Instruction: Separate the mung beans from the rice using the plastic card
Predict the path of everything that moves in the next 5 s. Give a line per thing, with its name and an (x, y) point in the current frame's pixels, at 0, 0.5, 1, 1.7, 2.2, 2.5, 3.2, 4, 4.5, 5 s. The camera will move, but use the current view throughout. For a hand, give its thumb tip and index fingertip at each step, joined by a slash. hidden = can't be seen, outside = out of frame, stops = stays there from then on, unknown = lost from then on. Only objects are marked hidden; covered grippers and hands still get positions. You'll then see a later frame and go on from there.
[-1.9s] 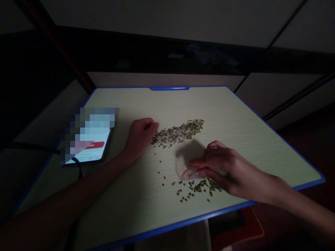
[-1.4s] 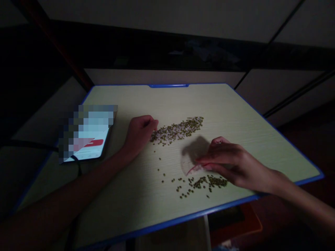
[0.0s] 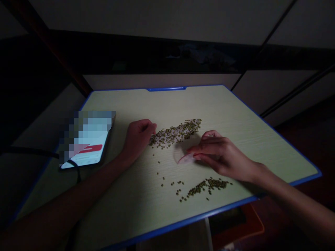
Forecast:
clear plastic protractor card: (187, 157) (233, 136) (205, 139) (199, 152) (201, 163) (187, 158) (197, 155) (178, 135) (179, 138) (177, 140)
small pile of white rice: hidden (203, 151) (201, 149) (193, 158) (190, 160) (185, 158) stops
left hand: (156, 125)/(154, 135) (155, 125)/(154, 135) (155, 126)/(154, 135) (156, 126)/(154, 135) (156, 126)/(154, 135) (155, 126)/(154, 135) (153, 124)/(152, 133) (148, 121)/(148, 130) (149, 122)/(149, 131) (151, 122)/(149, 132)
right hand: (196, 158)/(183, 159) (236, 138)/(237, 135) (208, 142)/(209, 139) (208, 149)/(203, 151) (211, 159)/(207, 165) (196, 154)/(192, 160) (202, 152)/(195, 151) (184, 135)/(175, 131) (185, 138)/(177, 136) (183, 140)/(174, 137)

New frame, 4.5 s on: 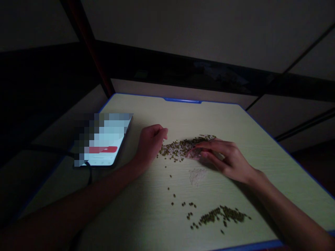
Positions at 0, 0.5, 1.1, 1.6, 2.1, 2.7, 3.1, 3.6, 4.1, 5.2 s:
clear plastic protractor card: (195, 152) (193, 154) (187, 161) (188, 157) (188, 155) (184, 157) (185, 154) (183, 153) (181, 155) (173, 154)
right hand: (202, 154)/(192, 149) (199, 155)/(190, 150) (195, 162)/(184, 158) (197, 158)/(187, 154) (193, 156)/(183, 152) (191, 158)/(180, 155) (191, 155)/(181, 150) (190, 153)/(179, 149) (188, 156)/(175, 152) (179, 156)/(166, 155)

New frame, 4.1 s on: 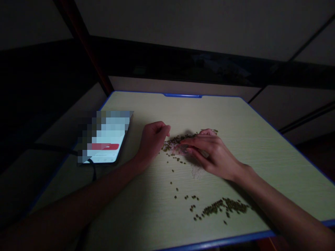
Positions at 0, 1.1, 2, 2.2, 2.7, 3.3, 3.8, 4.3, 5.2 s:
clear plastic protractor card: (182, 150) (174, 150) (162, 146) (162, 148) (160, 155) (159, 166) (159, 177) (165, 188) (158, 231)
left hand: (170, 127)/(168, 138) (162, 122)/(162, 131) (155, 119)/(155, 127) stops
right hand: (189, 150)/(176, 147) (180, 151)/(167, 150) (170, 146)/(160, 145) (171, 146)/(159, 145) (169, 152)/(158, 151) (166, 160)/(156, 159) (167, 172)/(154, 170) (173, 182)/(158, 181) outside/(160, 242)

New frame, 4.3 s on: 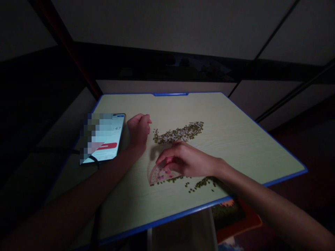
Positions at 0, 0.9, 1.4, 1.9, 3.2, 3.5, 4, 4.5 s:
clear plastic protractor card: (162, 174) (160, 197) (126, 211) (111, 215) (162, 181) (167, 179) (174, 176) (180, 175)
right hand: (168, 168)/(155, 169) (178, 208)/(162, 203) (132, 221)/(120, 210) (97, 237)/(98, 213) (154, 200)/(156, 179) (160, 198)/(162, 177) (171, 192)/(171, 175) (177, 191)/(176, 176)

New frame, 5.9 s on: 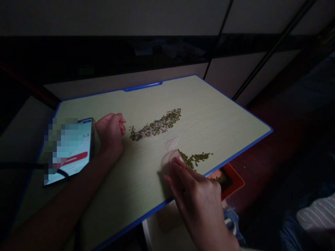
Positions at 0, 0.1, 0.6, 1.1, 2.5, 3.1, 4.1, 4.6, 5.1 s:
clear plastic protractor card: (172, 160) (173, 160) (179, 157) (184, 154) (177, 151) (208, 132) (193, 128) stops
orange plastic tray: (226, 181) (226, 181) (226, 181) (226, 181) (226, 181) (226, 181) (226, 181) (226, 181) (245, 193)
pile of green mung beans: (193, 159) (193, 159) (197, 156) (200, 153) (204, 152) stops
left hand: (122, 116)/(123, 121) (122, 115)/(123, 121) (123, 115)/(123, 122) (123, 115)/(124, 122) (124, 115)/(124, 122) (124, 117)/(124, 122) (217, 201)/(213, 218) (219, 204)/(219, 207) (222, 202)/(221, 203)
right hand: (171, 175)/(170, 162) (172, 175)/(170, 162) (178, 172)/(177, 161) (184, 169)/(182, 160) (178, 164)/(175, 159) (217, 132)/(208, 130) (192, 122)/(187, 123) (194, 129)/(187, 123) (194, 127)/(186, 123)

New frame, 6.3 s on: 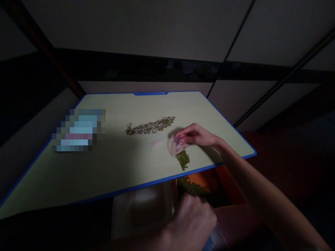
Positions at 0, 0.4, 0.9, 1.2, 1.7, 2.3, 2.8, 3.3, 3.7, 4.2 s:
clear plastic protractor card: (178, 145) (172, 153) (185, 159) (188, 155) (194, 145) (195, 149) (184, 157) (192, 160) (199, 159) (198, 158)
orange plastic tray: (207, 188) (207, 186) (206, 185) (207, 183) (208, 183) (209, 185) (209, 184) (209, 185) (210, 186) (193, 187)
pile of green mung beans: (183, 159) (183, 159) (192, 161) (195, 161) (196, 161) (194, 184) (194, 184) (194, 184) (196, 185) (185, 186)
left hand: (204, 222)/(205, 223) (203, 218)/(204, 219) (200, 216)/(203, 219) (199, 214)/(203, 218) (201, 212)/(203, 215) (199, 214)/(203, 213) (201, 213)/(203, 214) (199, 213)/(204, 212) (208, 215)/(207, 211) (194, 214)/(197, 206)
right hand: (180, 142)/(174, 140) (174, 149)/(167, 149) (187, 153)/(179, 155) (191, 149)/(182, 149) (196, 145)/(188, 141) (199, 149)/(192, 144) (188, 155)/(180, 152) (195, 158)/(186, 154) (201, 159)/(193, 151) (201, 159)/(194, 150)

